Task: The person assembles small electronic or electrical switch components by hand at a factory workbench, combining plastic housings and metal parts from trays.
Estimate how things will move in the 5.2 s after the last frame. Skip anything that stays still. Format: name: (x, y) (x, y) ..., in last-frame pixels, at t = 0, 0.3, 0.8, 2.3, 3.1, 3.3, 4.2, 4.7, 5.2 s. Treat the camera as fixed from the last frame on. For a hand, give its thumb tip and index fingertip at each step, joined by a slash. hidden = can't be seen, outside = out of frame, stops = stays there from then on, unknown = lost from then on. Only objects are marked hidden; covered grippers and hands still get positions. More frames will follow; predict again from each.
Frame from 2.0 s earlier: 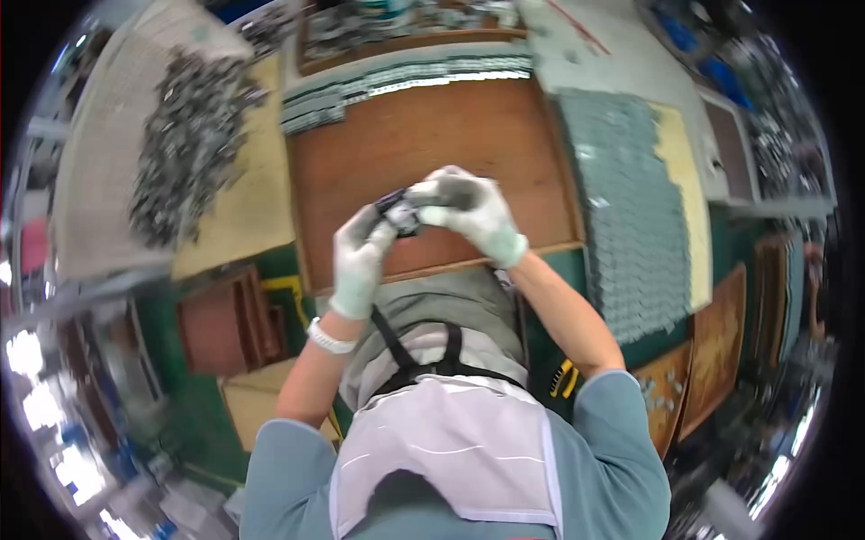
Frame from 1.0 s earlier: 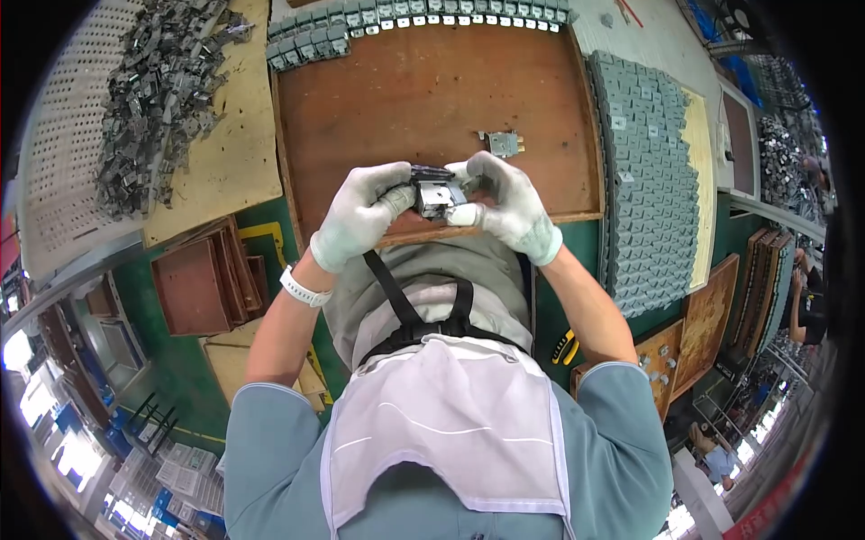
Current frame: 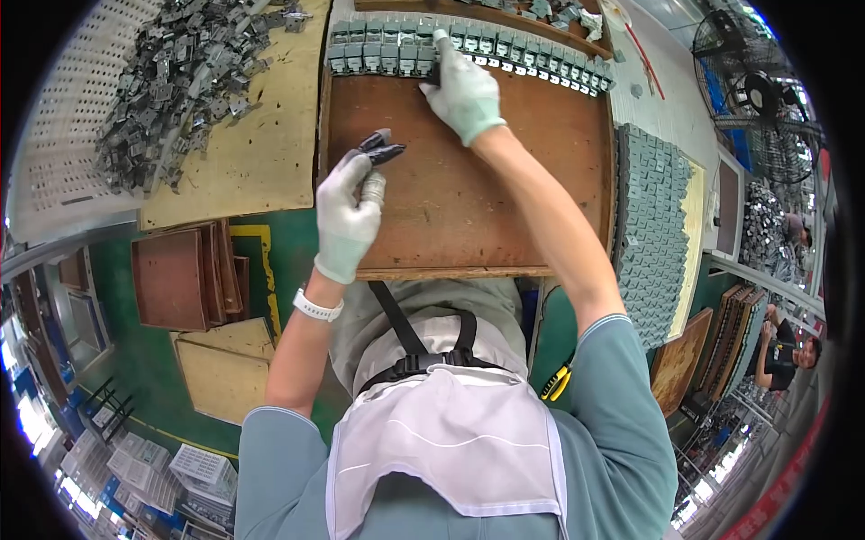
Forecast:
small black assembly jig: (381, 148) (300, 143) (299, 143) hidden (281, 115) (337, 109) (391, 155) (395, 137) (460, 134)
grey switch with metal bracket: (538, 199) (538, 200) (504, 116) hidden hidden hidden (437, 58) stops
folded metal bracket: hidden hidden hidden hidden hidden hidden (404, 177) (403, 156) (472, 155)
grey plastic housing: hidden hidden hidden (661, 193) hidden hidden (539, 16) hidden hidden
left hand: (376, 176)/(382, 154) (304, 159)/(306, 135) (302, 161)/(303, 144) (259, 138)/(257, 111) (243, 154)/(230, 140) (346, 147)/(335, 127) (382, 186)/(394, 153) (387, 164)/(399, 131) (456, 158)/(462, 139)
right hand: (426, 84)/(442, 38) (521, 208)/(557, 172) (483, 121)/(507, 90) (659, 193)/(662, 192) (681, 200)/(678, 194) (667, 167)/(666, 150) (524, 24)/(525, 4) (672, 163)/(674, 152) (702, 198)/(705, 181)

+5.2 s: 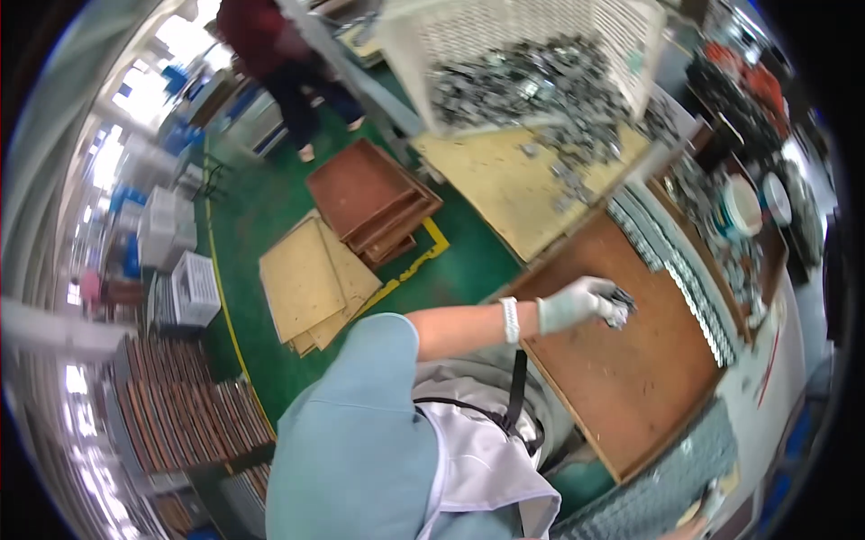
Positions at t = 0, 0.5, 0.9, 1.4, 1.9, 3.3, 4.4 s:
small black assembly jig: (622, 298) (596, 264) (590, 279) (592, 305) (592, 315) (600, 283) (512, 172)
folded metal bracket: (618, 316) (590, 275) (602, 293) (611, 326) (607, 334) (620, 303) hidden
grey plastic housing: hidden hidden (612, 305) (610, 330) (601, 340) (616, 315) hidden
left hand: (609, 310)/(619, 303) (585, 277)/(603, 267) (584, 290)/(598, 284) (585, 314)/(599, 308) (583, 319)/(595, 320) (590, 297)/(604, 294) (512, 187)/(517, 165)
right hand: (712, 480)/(724, 469) (723, 444)/(726, 434) (616, 320)/(618, 301) (606, 338)/(612, 328) (593, 350)/(603, 338) (596, 321)/(618, 302) (690, 430)/(699, 423)

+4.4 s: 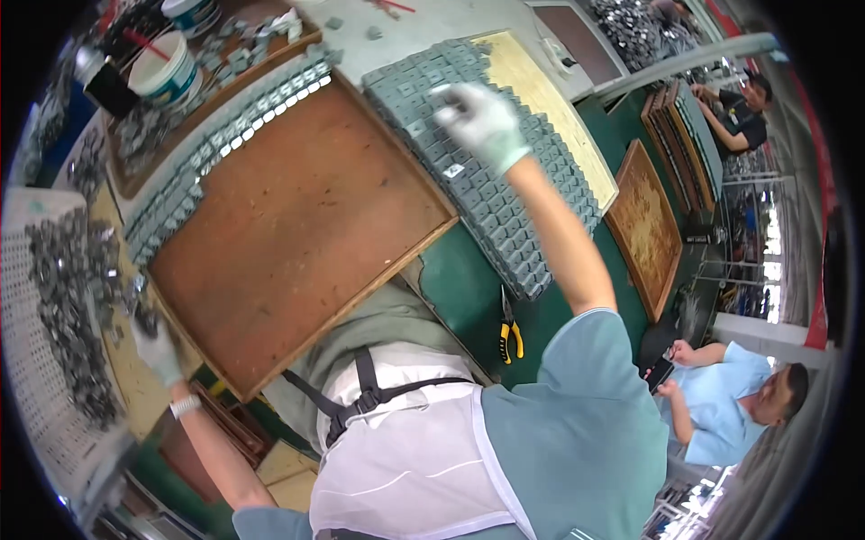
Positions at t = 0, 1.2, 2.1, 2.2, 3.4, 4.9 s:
small black assembly jig: (145, 319) (143, 338) (192, 303) (206, 294) (257, 288) (153, 323)
folded metal bracket: hidden hidden (210, 313) (226, 301) (272, 297) hidden
grey plastic housing: hidden (536, 74) (320, 198) (299, 224) (284, 280) hidden
left hand: (157, 320)/(139, 311) (152, 334)/(144, 329) (191, 320)/(196, 296) (210, 307)/(213, 284) (261, 308)/(267, 290) (167, 328)/(148, 317)
right hand: (445, 113)/(441, 95) (530, 71)/(525, 63) (334, 194)/(320, 174) (312, 231)/(294, 210) (288, 311)/(284, 273) (530, 93)/(525, 84)

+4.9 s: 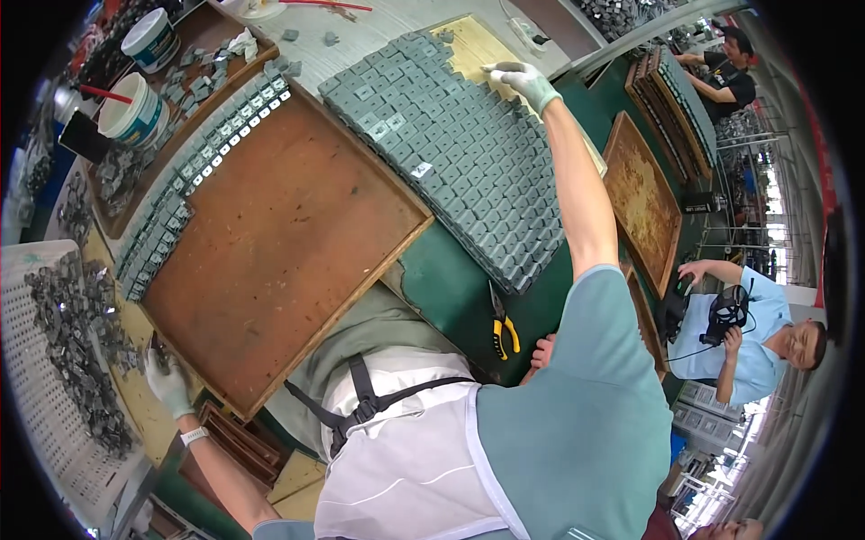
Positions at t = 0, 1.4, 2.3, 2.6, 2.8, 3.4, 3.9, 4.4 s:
small black assembly jig: (157, 351) (203, 309) (225, 290) (228, 295) (228, 265) (191, 316) (143, 361) (143, 365)
folded metal bracket: hidden (215, 316) (237, 306) (243, 289) (243, 267) (212, 174) hidden hidden
grey plastic housing: (492, 76) hidden (253, 293) (252, 275) (252, 263) (206, 165) hidden hidden
left hand: (170, 354)/(152, 347) (218, 322)/(208, 303) (225, 304)/(231, 288) (242, 300)/(246, 275) (239, 288)/(229, 267) (201, 337)/(191, 314) (149, 359)/(138, 351) (157, 380)/(140, 365)
right hand: (494, 72)/(489, 64) (225, 309)/(213, 292) (252, 314)/(243, 278) (251, 309)/(246, 270) (244, 301)/(240, 243) (218, 185)/(196, 155) (366, 137)/(356, 114) (501, 99)/(497, 94)

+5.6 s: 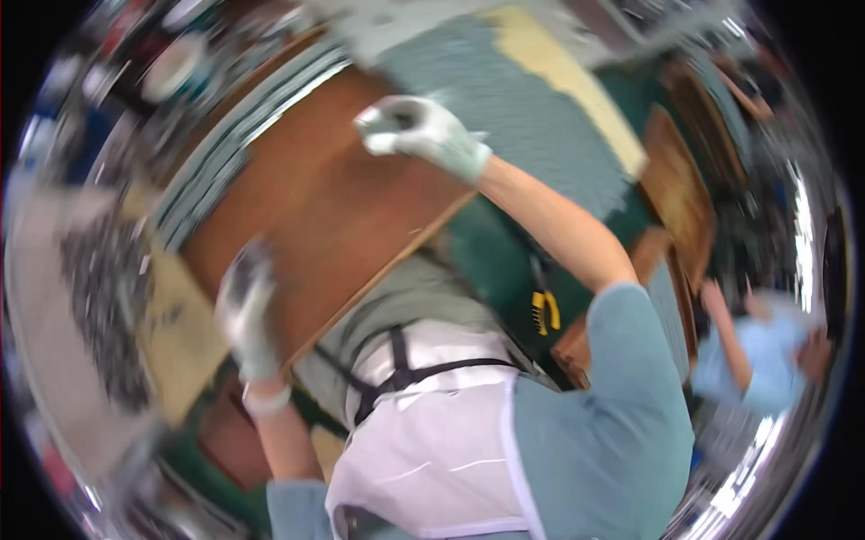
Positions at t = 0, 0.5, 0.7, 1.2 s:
small black assembly jig: (245, 270) (274, 261) (281, 258) (299, 252)
folded metal bracket: (257, 261) (292, 264) (299, 262) (316, 261)
grey plastic housing: (374, 130) (299, 247) (309, 247) (328, 248)
left hand: (264, 272)/(254, 246) (284, 272)/(283, 251) (287, 272)/(286, 253) (300, 270)/(305, 251)
right hand: (369, 145)/(361, 127) (308, 255)/(296, 244) (316, 258)/(305, 244) (330, 273)/(329, 242)

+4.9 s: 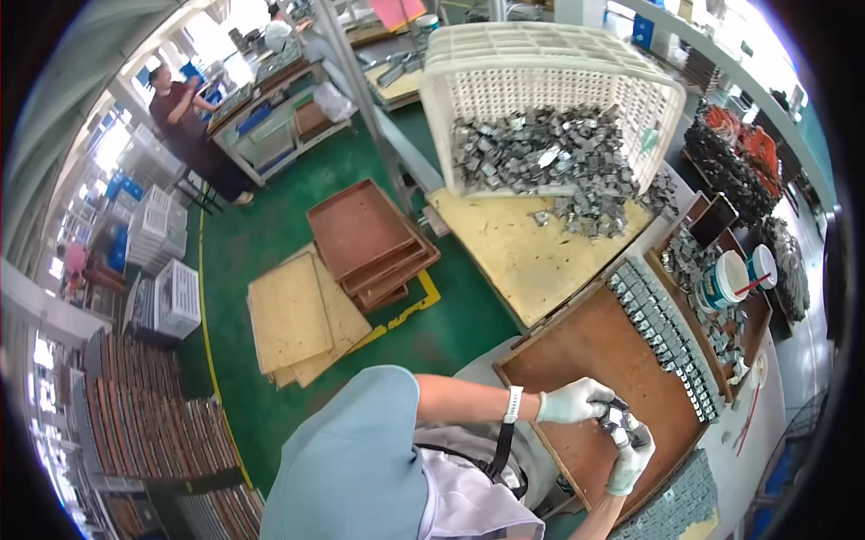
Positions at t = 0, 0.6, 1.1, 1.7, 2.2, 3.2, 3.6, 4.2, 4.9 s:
small black assembly jig: (616, 405) (613, 408) (593, 395) (602, 354) (585, 314) (546, 240) (578, 302) (587, 360) (592, 406)
folded metal bracket: (612, 421) (605, 422) (590, 406) (674, 369) stops
grey plastic housing: (623, 431) (616, 434) (600, 415) (679, 362) hidden hidden hidden hidden hidden
folded metal bracket: hidden hidden hidden hidden hidden (542, 249) (575, 312) (578, 370) (580, 417)
grey plastic housing: hidden hidden hidden hidden hidden outside (660, 438) (600, 386) (594, 431)
left hand: (602, 411)/(620, 408) (597, 411)/(610, 417) (579, 398)/(596, 399) (590, 360)/(606, 353) (524, 205)/(521, 191) (535, 242)/(549, 237) (570, 310)/(589, 305) (583, 367)/(590, 362) (577, 403)/(588, 407)
right hand: (617, 429)/(623, 419) (604, 433)/(626, 418) (582, 418)/(607, 400) (668, 368)/(686, 355) (661, 431)/(683, 414) outside (648, 440)/(663, 429) (597, 389)/(609, 377) (582, 432)/(604, 424)

